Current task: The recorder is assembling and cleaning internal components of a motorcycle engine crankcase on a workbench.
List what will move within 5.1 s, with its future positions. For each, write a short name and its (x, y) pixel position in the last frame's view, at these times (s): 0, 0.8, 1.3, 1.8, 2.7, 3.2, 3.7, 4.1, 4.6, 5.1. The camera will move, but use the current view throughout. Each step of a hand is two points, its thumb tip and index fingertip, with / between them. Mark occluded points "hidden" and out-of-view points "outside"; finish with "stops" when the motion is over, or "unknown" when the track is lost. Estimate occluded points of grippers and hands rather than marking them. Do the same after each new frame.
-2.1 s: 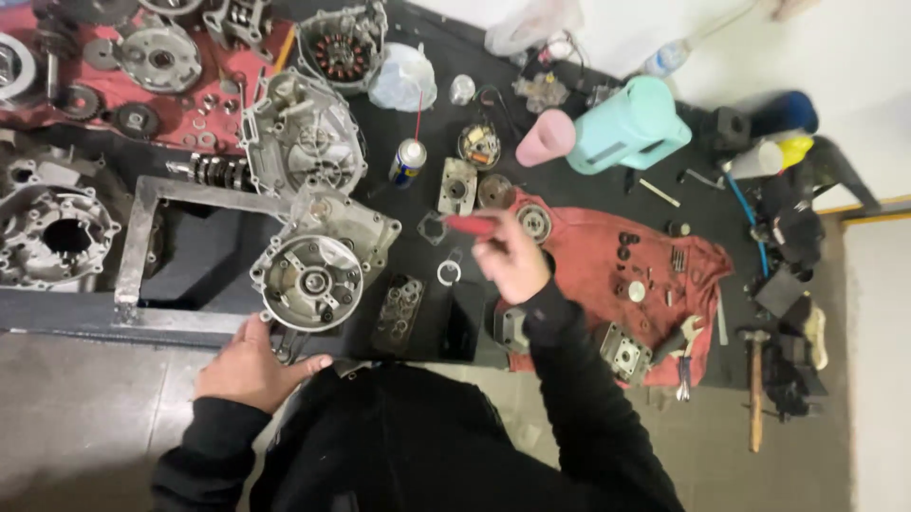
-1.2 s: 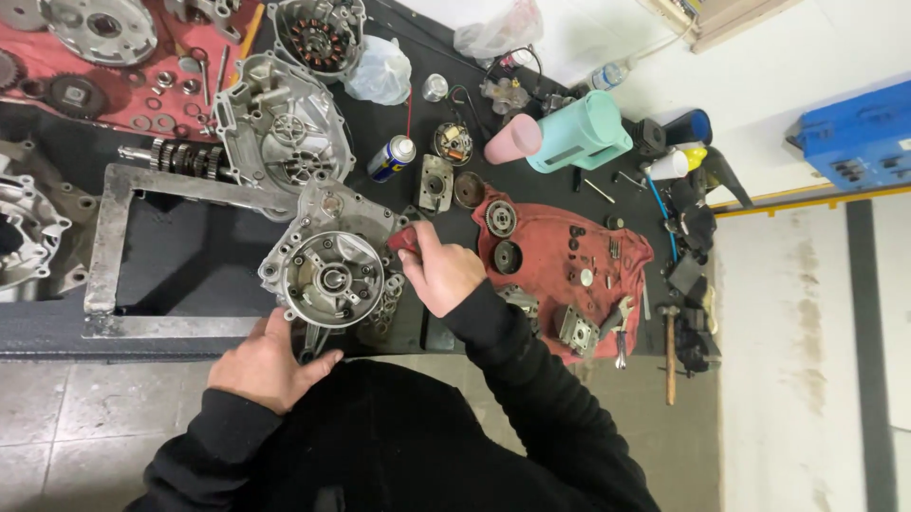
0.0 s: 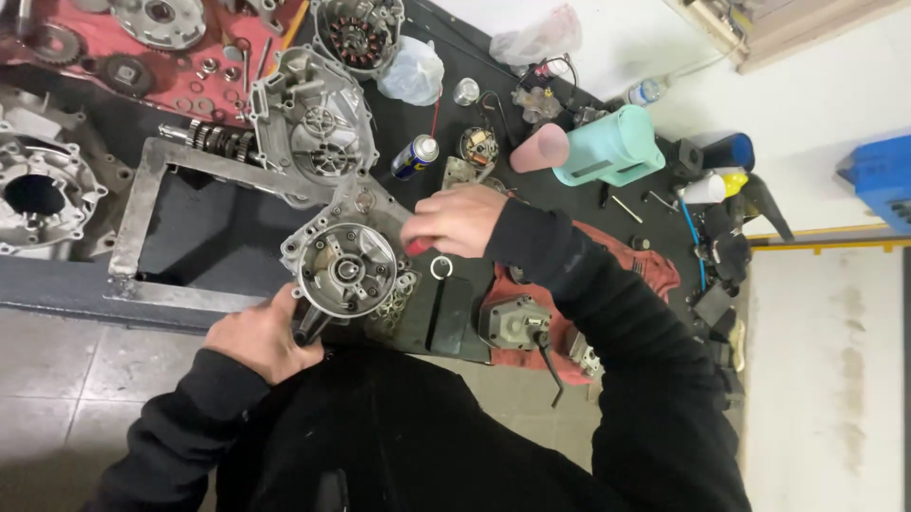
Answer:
red T-handle hex key: (421, 243) (432, 210) (435, 211) (437, 215) (384, 197) (356, 202) (356, 204) (362, 213) (371, 226) (369, 236)
left hand: (321, 345)/(298, 297) (316, 345)/(288, 305) (315, 344)/(289, 304) (316, 349)/(291, 305) (310, 345)/(291, 299) (309, 344)/(289, 303) (310, 342)/(293, 300) (302, 341)/(291, 297) stops
right hand: (436, 249)/(411, 239) (423, 219)/(423, 202) (421, 213)/(420, 211) (419, 227)/(423, 221) (383, 223)/(359, 205) (351, 218)/(335, 203) (345, 226)/(336, 217) (369, 215)/(361, 226) (375, 247)/(341, 228) (360, 250)/(364, 226)

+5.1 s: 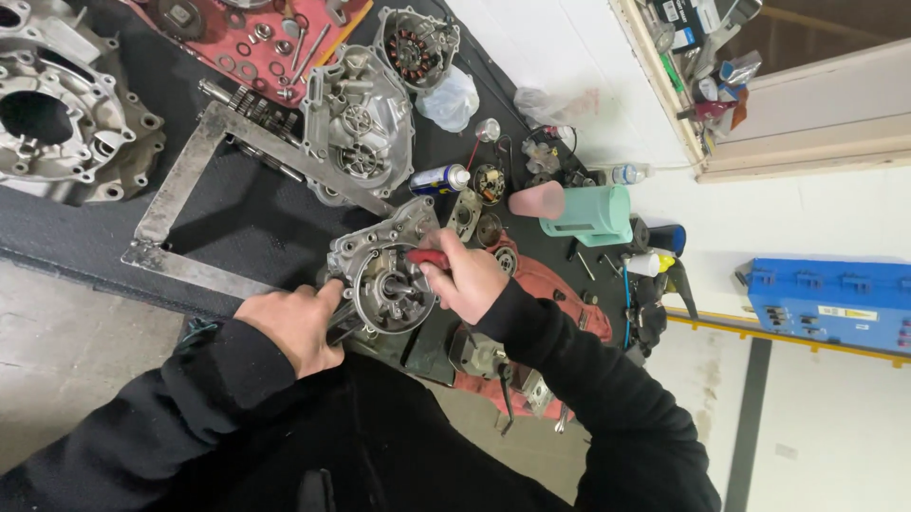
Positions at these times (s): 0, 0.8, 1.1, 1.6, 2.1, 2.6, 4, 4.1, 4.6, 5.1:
red T-handle hex key: (431, 259) (420, 259) (419, 263) (409, 262) (425, 258) (420, 262) (423, 257) (427, 252) (426, 243) (416, 237)
right hand: (422, 270)/(426, 248) (405, 262)/(439, 244) (405, 257)/(425, 243) (331, 406)/(330, 369) (341, 409)/(354, 384) (433, 271)/(418, 254) (414, 265)/(429, 250) (416, 258)/(434, 245) (409, 251)/(434, 241) (403, 250)/(415, 204)

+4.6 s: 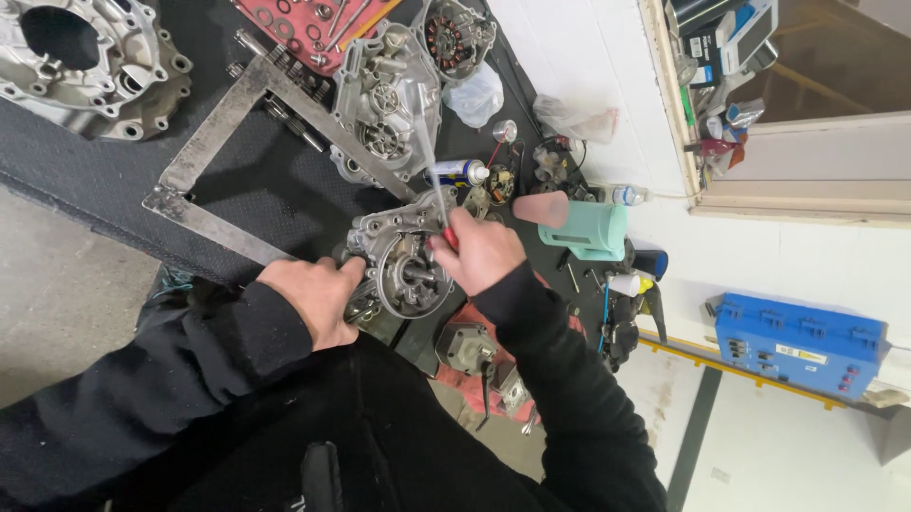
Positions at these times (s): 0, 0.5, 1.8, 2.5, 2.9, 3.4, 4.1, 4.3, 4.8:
red T-handle hex key: (450, 235) (444, 228) (420, 301) (420, 239) (403, 211) (388, 255) (363, 254) (366, 266) (408, 325)
right hand: (432, 240)/(458, 234) (430, 239)/(447, 195) (426, 314)/(434, 291) (422, 228)/(426, 220) (405, 227)/(413, 218) (398, 267)/(396, 249) (362, 269)/(378, 253) (362, 291)/(386, 262) (409, 333)/(424, 299)

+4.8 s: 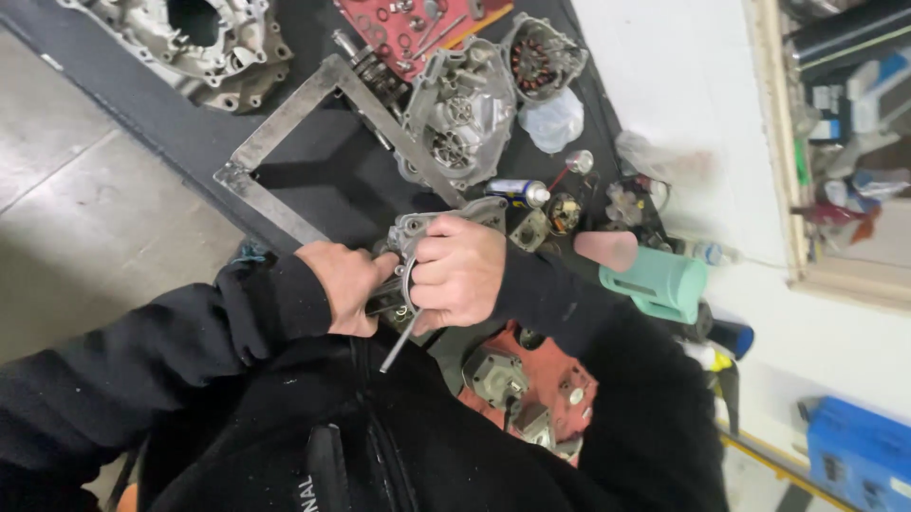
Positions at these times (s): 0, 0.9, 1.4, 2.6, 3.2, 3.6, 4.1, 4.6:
red T-handle hex key: (414, 319) (463, 265) (447, 260) (441, 260) (434, 255) (424, 252) (429, 252) (432, 260)
left hand: (372, 318)/(379, 266) (370, 315)/(379, 264) (366, 309)/(373, 266) stops
right hand: (413, 327)/(436, 295) (448, 285)/(459, 250) (438, 281)/(439, 242) (438, 281)/(435, 243) (443, 272)/(439, 244) (428, 271)/(433, 245) (421, 275)/(430, 241) (417, 271)/(438, 247)

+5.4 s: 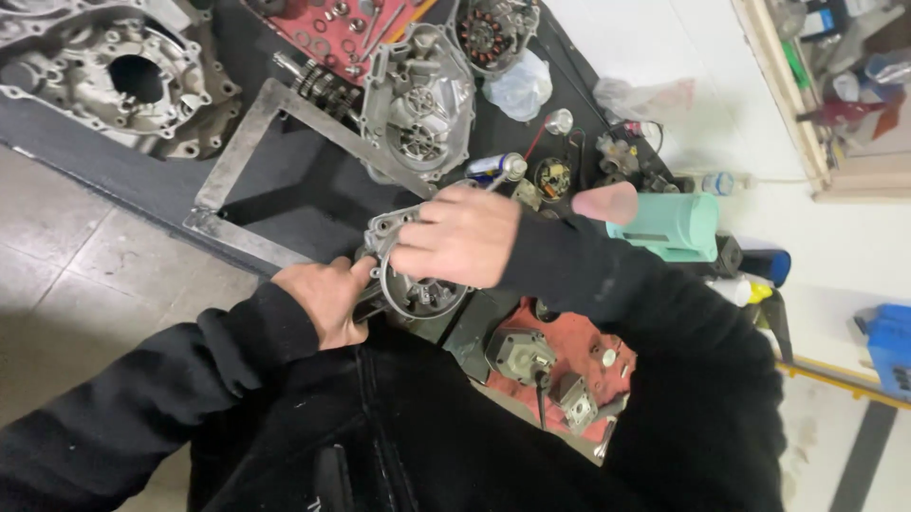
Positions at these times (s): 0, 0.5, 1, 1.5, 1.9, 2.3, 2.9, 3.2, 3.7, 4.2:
red T-handle hex key: (436, 285) (454, 301) (465, 282) (462, 283) (464, 289) (467, 295) (455, 281) (470, 272) (455, 298) (445, 299)
right hand: (417, 265)/(416, 254) (454, 321)/(450, 288) (470, 294)/(470, 272) (457, 295)/(470, 275) (456, 295)/(467, 282) (460, 300)/(468, 287) (462, 299)/(465, 289) (487, 291)/(474, 272) (448, 307)/(454, 285) (431, 304)/(446, 286)

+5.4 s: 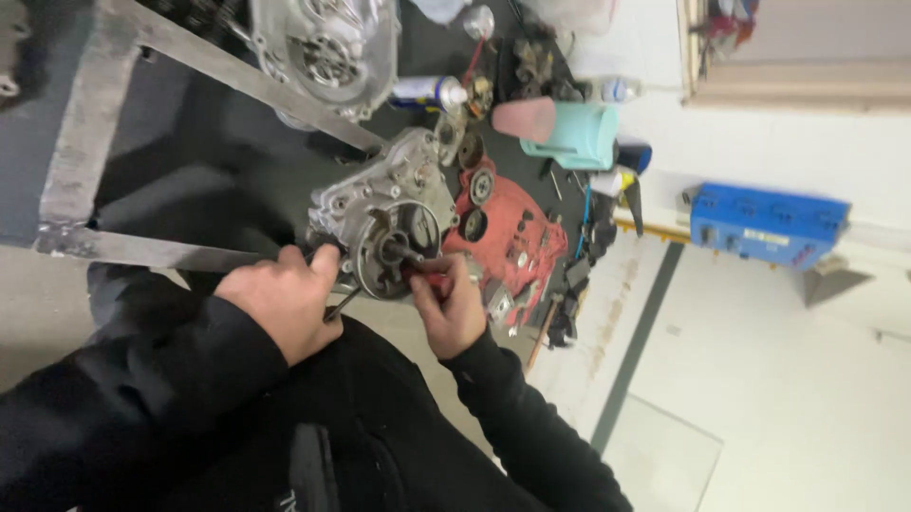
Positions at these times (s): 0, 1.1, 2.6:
red T-handle hex key: (434, 282) (446, 292) (397, 294)
small aluminium crankcase with crankshaft: (387, 222) (391, 232) (365, 226)
left hand: (335, 329)/(316, 273) (337, 323)/(316, 269) (285, 319)/(297, 266)
right hand: (416, 281)/(422, 271) (470, 296)/(449, 282) (394, 314)/(408, 291)

